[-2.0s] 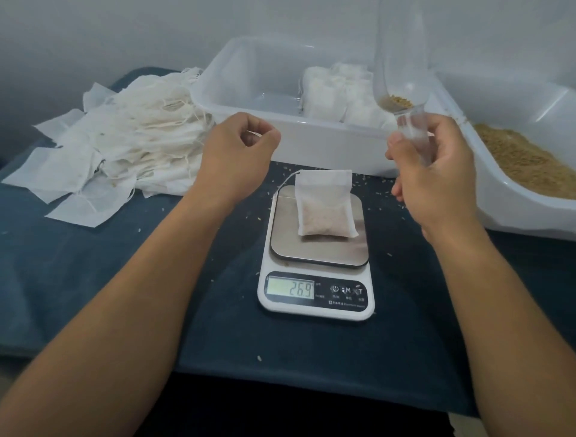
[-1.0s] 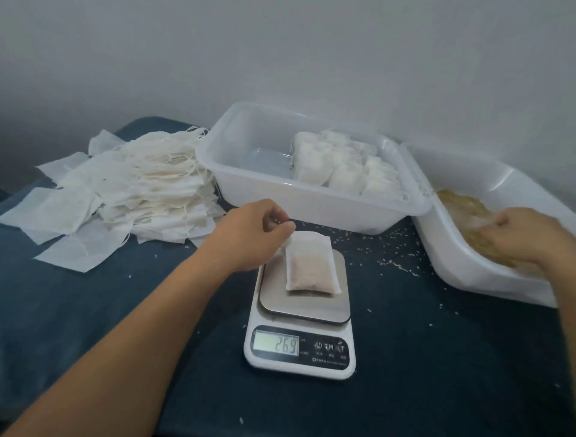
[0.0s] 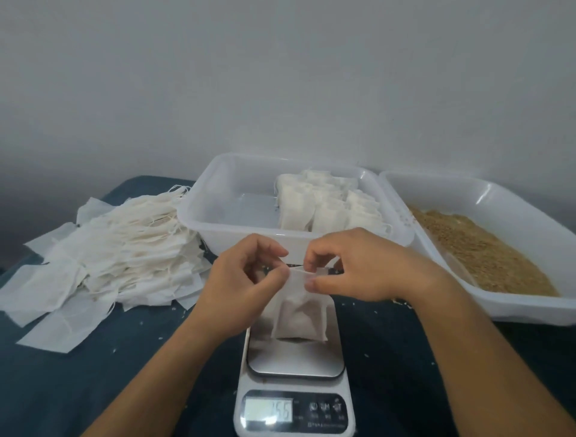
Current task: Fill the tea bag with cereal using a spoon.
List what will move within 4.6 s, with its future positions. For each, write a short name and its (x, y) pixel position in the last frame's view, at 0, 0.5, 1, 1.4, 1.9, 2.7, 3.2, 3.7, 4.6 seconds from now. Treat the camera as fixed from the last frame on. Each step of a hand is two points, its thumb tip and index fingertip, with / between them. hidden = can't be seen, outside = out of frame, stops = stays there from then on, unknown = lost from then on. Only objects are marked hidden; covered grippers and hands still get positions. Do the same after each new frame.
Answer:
white drawstring tea bag: (301, 306) (319, 258) (405, 192) (418, 192) (423, 191) (426, 191) (431, 191) (430, 193) (393, 236)
left hand: (285, 269)/(285, 255) (327, 290)/(318, 252) (406, 217)/(399, 205) (426, 213)/(412, 199) (421, 206)/(414, 192) (422, 206)/(414, 194) (429, 205)/(423, 192) (428, 208)/(418, 196) (387, 218)/(382, 223)
right hand: (302, 284)/(306, 274) (329, 240)/(339, 238) (447, 185)/(445, 190) (449, 198)/(449, 204) (448, 202)/(452, 208) (448, 202)/(453, 208) (451, 199)/(457, 205) (449, 198)/(457, 206) (399, 208)/(397, 202)

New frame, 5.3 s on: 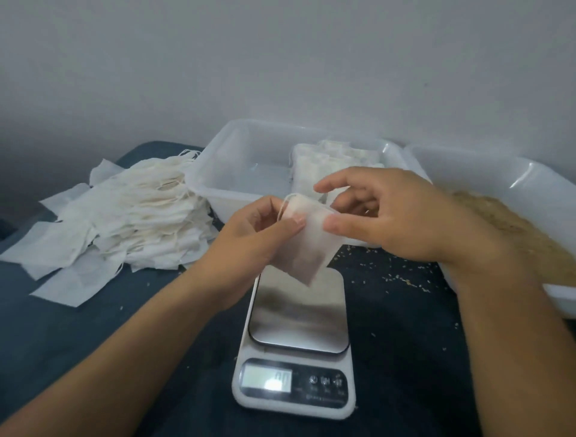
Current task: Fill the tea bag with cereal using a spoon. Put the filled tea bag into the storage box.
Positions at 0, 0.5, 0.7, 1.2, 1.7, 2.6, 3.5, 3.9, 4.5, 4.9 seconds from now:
white drawstring tea bag: (306, 238) (304, 287) (303, 285) (304, 285) (304, 285) (316, 249) (301, 237) (303, 234) (310, 236) (311, 235)
left hand: (300, 220)/(301, 224) (287, 257)/(288, 241) (284, 251)/(280, 237) (252, 224)/(250, 216) (255, 226)/(253, 219) (315, 281)/(313, 242) (308, 254)/(296, 252) (303, 256)/(297, 251) stops
right hand: (323, 223)/(316, 199) (315, 263)/(309, 258) (314, 258)/(310, 253) (335, 235)/(334, 225) (322, 246)/(323, 245) (323, 224)/(318, 227) (317, 237)/(320, 237) (315, 230)/(310, 225) (465, 241)/(481, 236) (476, 229)/(501, 260)

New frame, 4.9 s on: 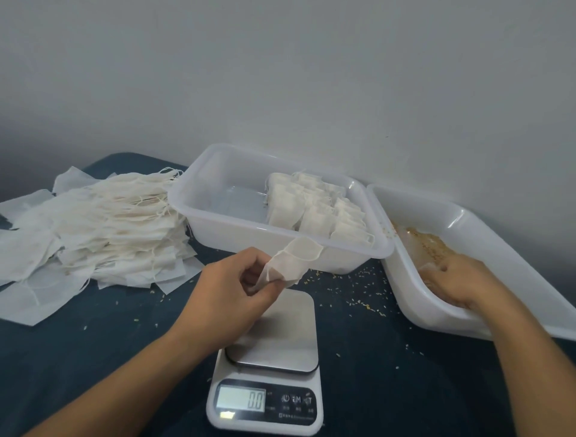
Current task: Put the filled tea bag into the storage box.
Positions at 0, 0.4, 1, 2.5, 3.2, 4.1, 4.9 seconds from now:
clear plastic scoop: (418, 254) (415, 220) (364, 240) (380, 230) (436, 277) (430, 281) (430, 281)
white drawstring tea bag: (292, 261) (273, 252) (277, 258) (280, 253) (280, 248) (291, 306) (283, 314)
left hand: (283, 282)/(279, 276) (272, 272)/(260, 273) (270, 276)/(264, 276) (273, 275)/(267, 273) (280, 271)/(281, 264) (289, 289)/(286, 288) (230, 240)/(228, 231)
right hand: (423, 264)/(442, 291) (436, 239)/(437, 227) (398, 266)/(397, 238) (405, 257)/(400, 249) (432, 271)/(447, 289) (303, 288)/(303, 297) (332, 262)/(329, 264)

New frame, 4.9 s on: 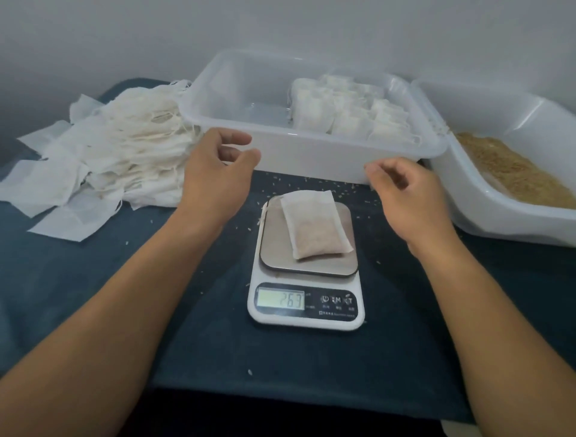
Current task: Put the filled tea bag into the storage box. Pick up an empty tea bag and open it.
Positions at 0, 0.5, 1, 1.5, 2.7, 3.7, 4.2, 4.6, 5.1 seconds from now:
white drawstring tea bag: (316, 225) (316, 225) (317, 222) (320, 153) (309, 112) hidden hidden hidden hidden
white drawstring tea bag: hidden hidden hidden hidden hidden hidden hidden (164, 134) (258, 123)
left hand: (251, 147)/(247, 136) (256, 150)/(254, 139) (272, 155)/(269, 146) (317, 168)/(317, 135) (292, 173)/(291, 157) unknown
right hand: (370, 165)/(367, 168) (351, 178)/(347, 181) (318, 202)/(315, 174) (337, 129)/(331, 123) (317, 93)/(316, 107) (142, 159)/(144, 149) (162, 129)/(176, 133) (166, 124)/(175, 128) (288, 134)/(295, 149)

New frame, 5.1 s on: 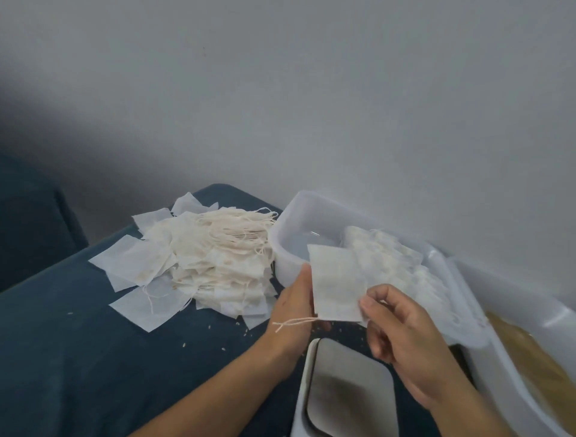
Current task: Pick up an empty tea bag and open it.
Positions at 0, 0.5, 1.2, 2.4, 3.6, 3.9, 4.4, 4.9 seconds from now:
white drawstring tea bag: (337, 284) (363, 327) (372, 318) (377, 321) (379, 341) (396, 359) (381, 376) (391, 361)
left hand: (319, 270)/(345, 286) (372, 313)/(370, 320) (364, 299)/(370, 303) (381, 345)/(388, 346) (368, 348)/(368, 339) (395, 350)/(382, 333) (388, 397)/(405, 358) (406, 381)/(400, 364)
right hand: (360, 301)/(366, 318) (384, 342)/(386, 352) (393, 342)/(387, 333) (387, 343)/(387, 327) (383, 374)/(374, 356) (384, 368)/(388, 371) (403, 372)/(402, 397) (431, 363)/(415, 386)

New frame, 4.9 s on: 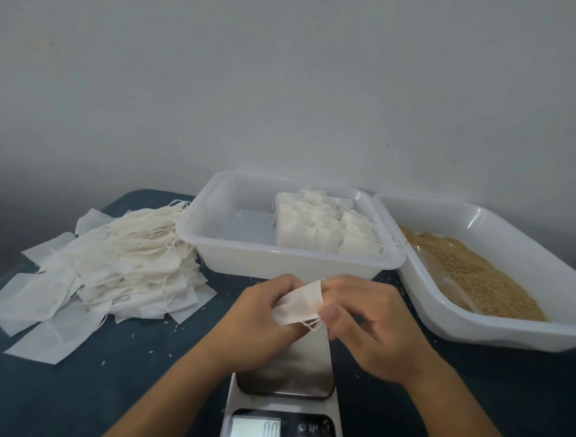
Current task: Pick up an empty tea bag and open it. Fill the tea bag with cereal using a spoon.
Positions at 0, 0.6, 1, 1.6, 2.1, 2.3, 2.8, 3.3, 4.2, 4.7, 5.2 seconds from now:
clear plastic scoop: (444, 281) (444, 281) (442, 278) (440, 273) (499, 277) (495, 288) (458, 271) (465, 241) (425, 278) (422, 266) (432, 266)
white drawstring tea bag: (298, 305) (337, 281) (341, 280) (358, 293) (357, 292) (357, 291) (351, 287) (338, 276) (339, 287) (340, 289) (334, 282)
left hand: (318, 317)/(312, 305) (355, 303)/(351, 292) (356, 298)/(346, 289) (381, 319)/(369, 303) (379, 316)/(367, 299) (379, 316)/(367, 299) (369, 308)/(357, 301) (354, 293)/(344, 289) (348, 298)/(332, 290) (350, 302)/(336, 297) (351, 297)/(337, 293)
right hand: (321, 294)/(323, 320) (354, 271)/(341, 287) (433, 233)/(423, 234) (450, 298)/(471, 309) (531, 271)/(538, 278) (520, 283)/(535, 294) (453, 267)/(463, 282) (484, 253)/(481, 267) (488, 289)/(461, 261) (487, 277)/(455, 245) (500, 278)/(467, 252)

